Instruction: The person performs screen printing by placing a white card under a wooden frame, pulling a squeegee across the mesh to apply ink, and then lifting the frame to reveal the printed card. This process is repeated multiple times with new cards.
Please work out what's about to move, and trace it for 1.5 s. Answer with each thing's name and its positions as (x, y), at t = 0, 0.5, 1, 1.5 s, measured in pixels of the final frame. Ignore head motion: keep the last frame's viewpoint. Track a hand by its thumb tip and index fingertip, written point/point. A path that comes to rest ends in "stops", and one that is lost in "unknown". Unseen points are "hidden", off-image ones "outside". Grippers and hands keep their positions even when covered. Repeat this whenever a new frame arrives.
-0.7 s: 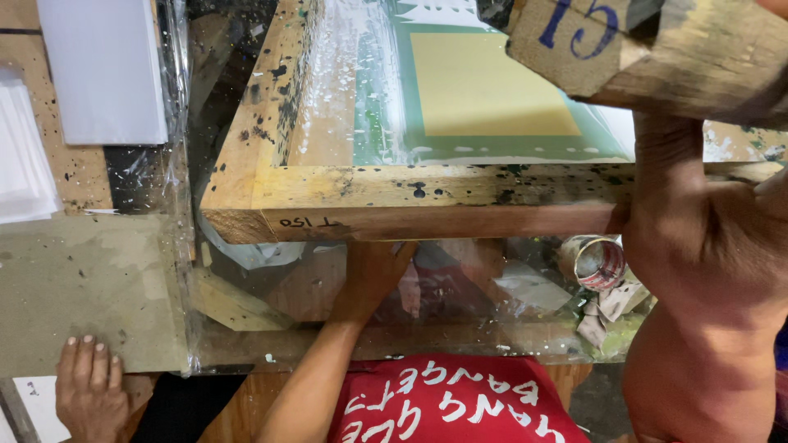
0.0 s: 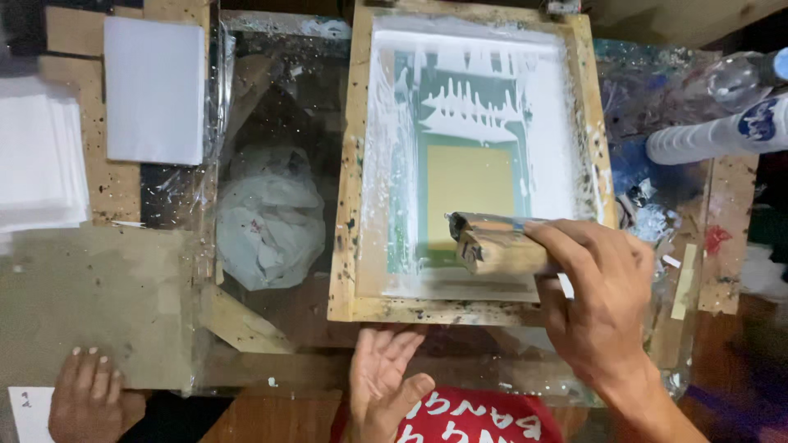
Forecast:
wooden squeegee: (523, 246) (471, 45) (467, 274) (463, 211)
wooden screen printing frame: (474, 166) (464, 170) stops
left hand: (423, 387)/(371, 328) (415, 354)/(393, 333) (415, 349)/(394, 337) (417, 347)/(393, 341)
right hand: (559, 276)/(536, 236) (482, 74)/(461, 43) (474, 287)/(459, 261) (477, 221)/(462, 192)

